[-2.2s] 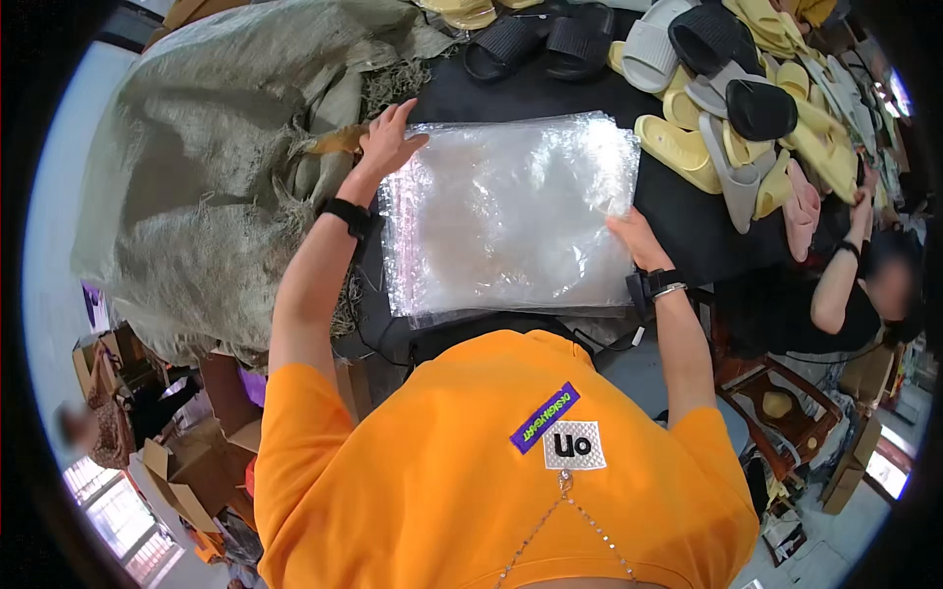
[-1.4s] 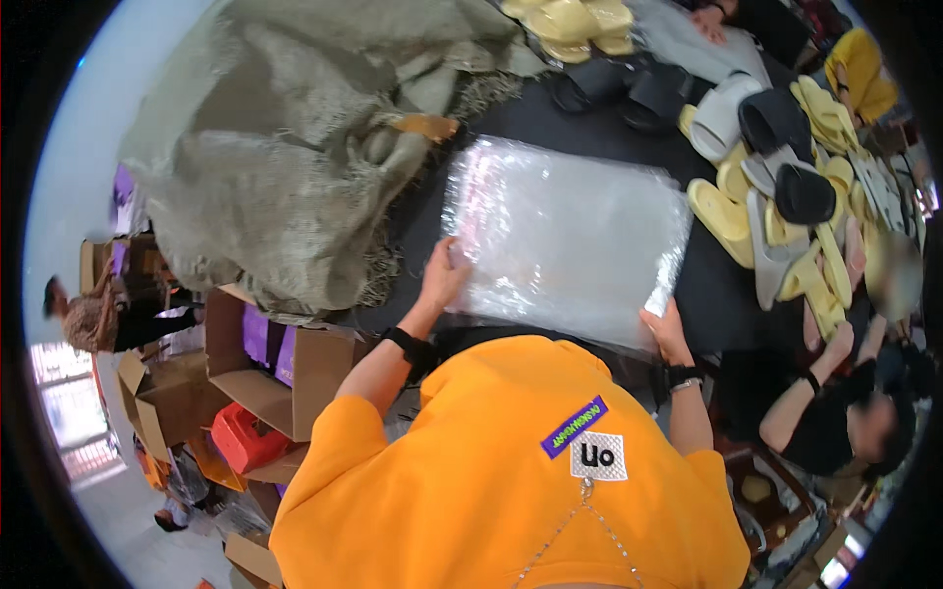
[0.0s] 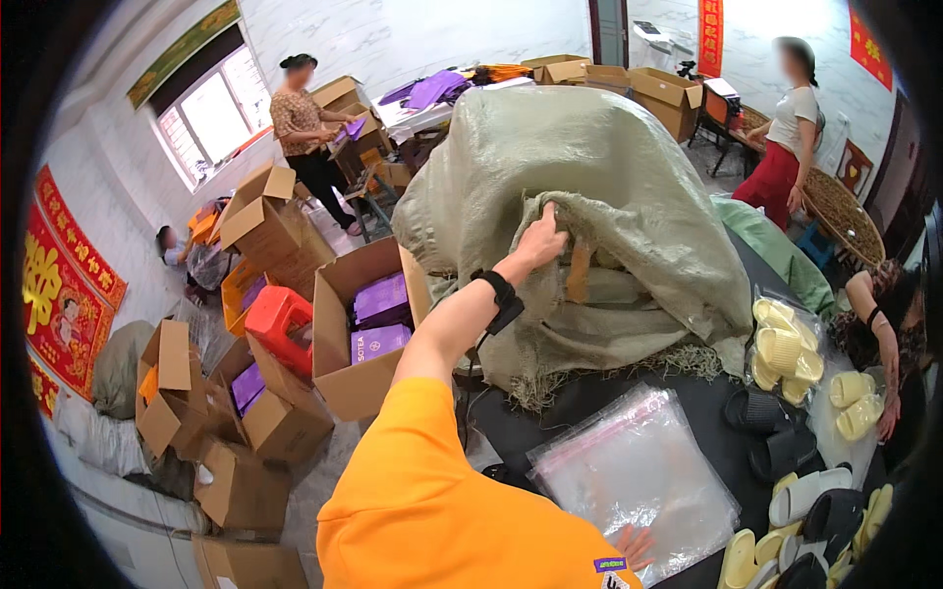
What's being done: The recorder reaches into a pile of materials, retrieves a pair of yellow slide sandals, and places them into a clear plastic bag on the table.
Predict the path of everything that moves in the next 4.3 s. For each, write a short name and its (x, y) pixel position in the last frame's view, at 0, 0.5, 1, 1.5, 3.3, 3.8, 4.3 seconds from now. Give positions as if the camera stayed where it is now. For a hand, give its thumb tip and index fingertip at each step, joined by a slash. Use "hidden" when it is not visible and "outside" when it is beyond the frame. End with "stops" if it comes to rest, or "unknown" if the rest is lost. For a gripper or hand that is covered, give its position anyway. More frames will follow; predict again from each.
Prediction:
large grey-green woven sack: (575, 236) (598, 239) (547, 240) (575, 243) (575, 246) hidden hidden
left hand: (566, 235)/(552, 202) (598, 235)/(589, 206) (539, 273)/(552, 242) (517, 289)/(523, 280) (531, 271)/(530, 264) unknown

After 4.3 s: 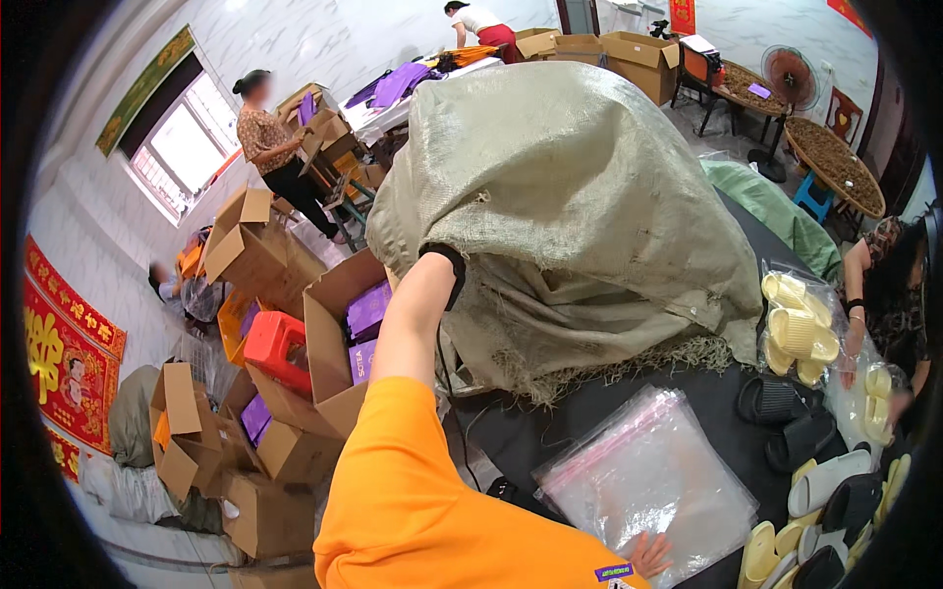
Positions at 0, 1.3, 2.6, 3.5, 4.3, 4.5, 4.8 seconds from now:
right hand: (637, 546)/(650, 538) (605, 556)/(644, 538) (674, 536)/(678, 524) (670, 537)/(688, 527) (662, 539)/(682, 528) stops

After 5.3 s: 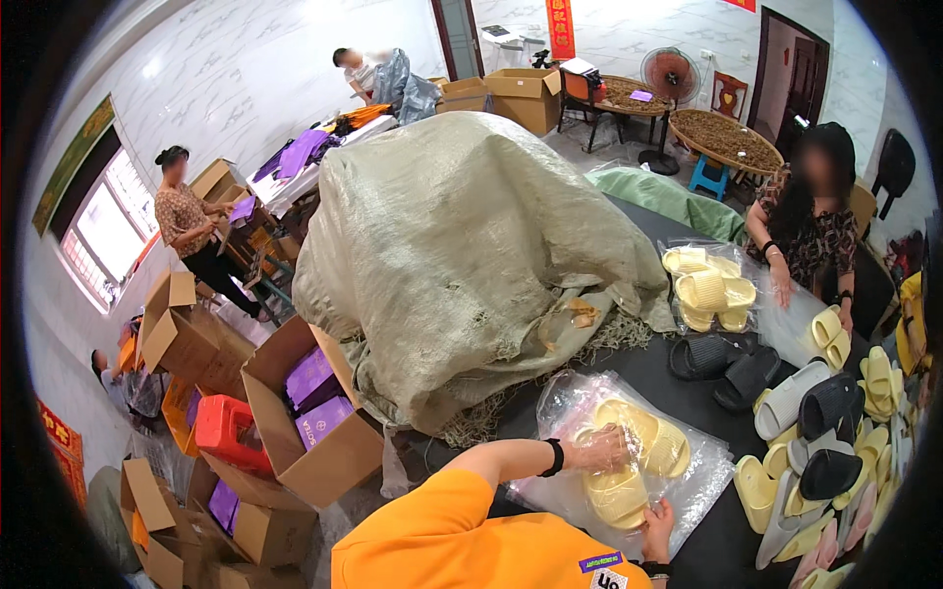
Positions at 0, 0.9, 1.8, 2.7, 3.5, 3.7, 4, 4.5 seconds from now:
pair of yellow slide sandals: (631, 459) (609, 462) (586, 443) (543, 366) (588, 407) (586, 403) (642, 448) (647, 451)
clear plastic bag: (616, 449) (618, 462) (621, 471) (630, 471) (633, 479) (633, 478) (619, 474) (619, 472)
left hand: (618, 470)/(632, 455) (607, 470)/(613, 462) (584, 454)/(596, 445) (547, 366)/(550, 356) (591, 412)/(593, 402) (589, 406)/(588, 398) (643, 459)/(651, 449) (650, 461)/(656, 453)
right hand: (647, 511)/(660, 498) (667, 515)/(664, 514) (690, 494)/(681, 498) (711, 512)/(709, 509) (651, 532)/(659, 517) (649, 542)/(656, 529) (634, 549)/(641, 537) (643, 546)/(643, 540)

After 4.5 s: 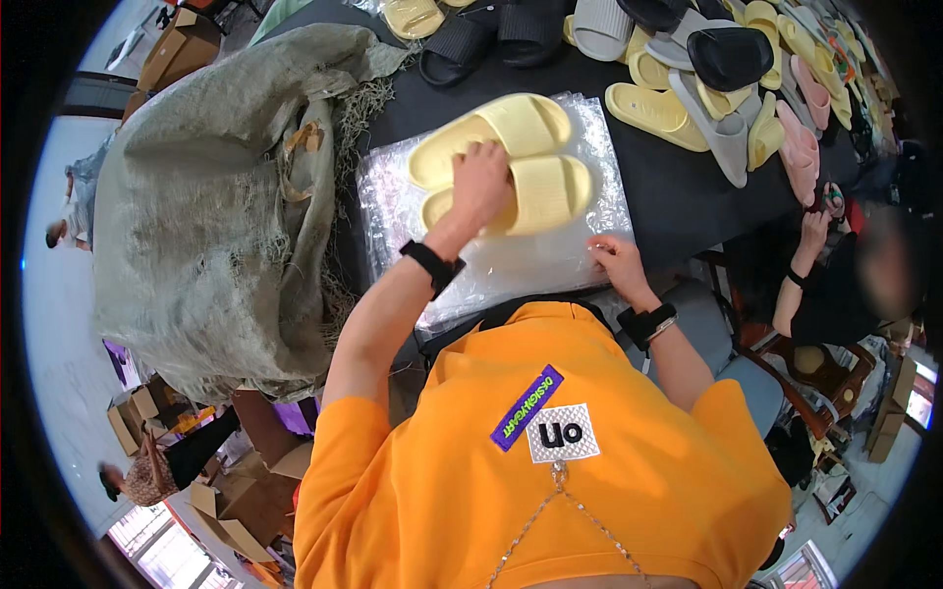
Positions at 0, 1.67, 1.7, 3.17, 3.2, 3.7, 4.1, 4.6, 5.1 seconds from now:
pair of yellow slide sandals: (501, 166) (502, 170) (506, 169) (568, 49) stops
left hand: (503, 178)/(501, 165) (493, 175)/(500, 168) (497, 170)/(504, 164) (517, 202)/(532, 175) (519, 211)/(533, 184) (432, 218)/(424, 200) (283, 254)/(280, 242) (168, 278)/(147, 270) (209, 263)/(200, 257)
right hand: (594, 250)/(589, 244) (545, 265)/(549, 225) (544, 264)/(549, 226) (548, 259)/(553, 221) (548, 260)/(553, 221) (560, 266)/(558, 221) (553, 246)/(557, 213) (559, 244)/(564, 214) (563, 247)/(568, 218)

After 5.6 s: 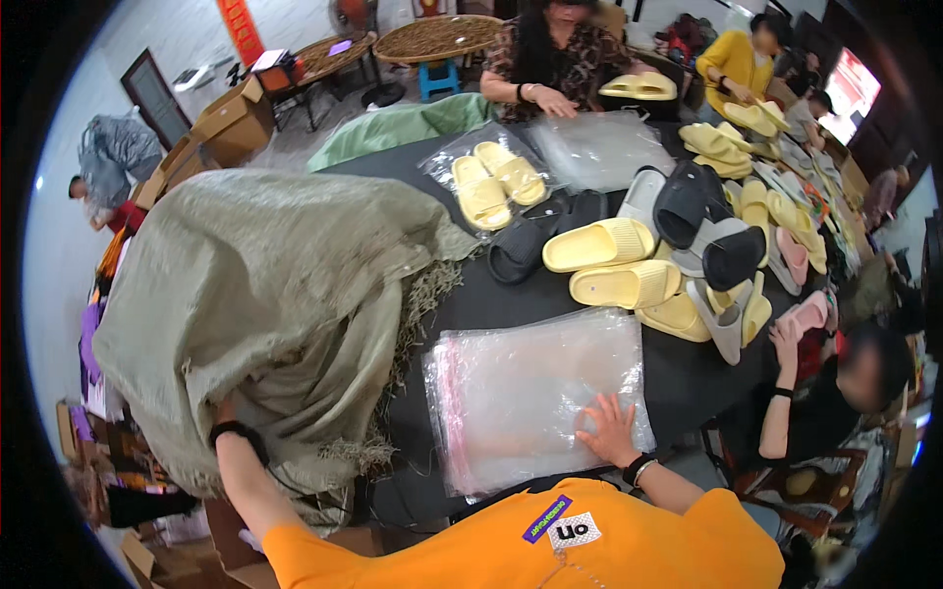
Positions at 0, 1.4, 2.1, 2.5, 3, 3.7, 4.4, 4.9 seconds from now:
large grey-green woven sack: (265, 317) (262, 336) stops
pair of yellow slide sandals: hidden (605, 424) (561, 393) (561, 391) (553, 382) (551, 390) (546, 404) (539, 389)
clear plastic bag: hidden (644, 430) (557, 373) (550, 380) (541, 371) (531, 390) (528, 409) (526, 401)
left hand: (227, 355)/(221, 347) (516, 415)/(507, 402) (498, 431)/(501, 431) (503, 388)/(495, 366) (490, 336)/(466, 317) (495, 437)/(482, 405) (478, 459)/(494, 443) (527, 411)/(529, 380)
right hand: (579, 435)/(588, 411) (603, 411)/(602, 392) (614, 390)/(607, 380) (614, 408)/(628, 394) (616, 406)/(625, 392) (623, 399)/(626, 383) (616, 417)/(614, 403) (614, 413)/(612, 395)

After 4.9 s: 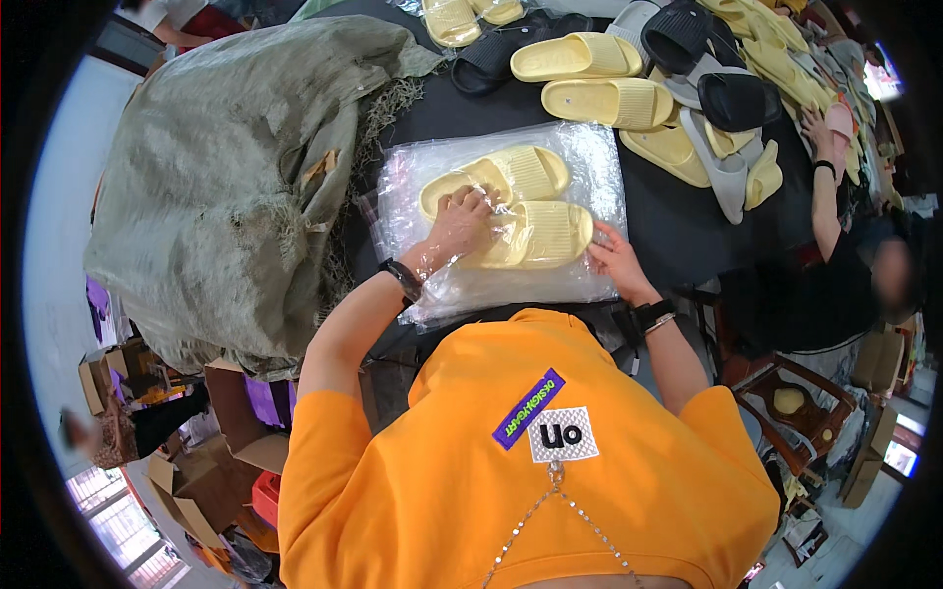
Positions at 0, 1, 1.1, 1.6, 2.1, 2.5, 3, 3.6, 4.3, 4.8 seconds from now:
pair of yellow slide sandals: (508, 209) (499, 210) (502, 213) (488, 215) (492, 225) (456, 231) (353, 222) (512, 215) (432, 181) (537, 200)
left hand: (493, 231)/(495, 196) (503, 221)/(501, 197) (507, 221)/(503, 197) (492, 225)/(495, 205) (489, 231)/(503, 207) (453, 238)/(462, 215) (345, 226)/(339, 211) (513, 215)/(511, 196) (420, 187)/(418, 173) (543, 203)/(542, 189)
right hand: (591, 243)/(591, 225) (596, 246)/(602, 224) (596, 250)/(601, 225) (606, 252)/(607, 228) (592, 224)/(591, 207) (607, 231)/(600, 226) (608, 236)/(605, 223) (592, 244)/(592, 221) (594, 267)/(593, 251) (581, 284)/(576, 271)

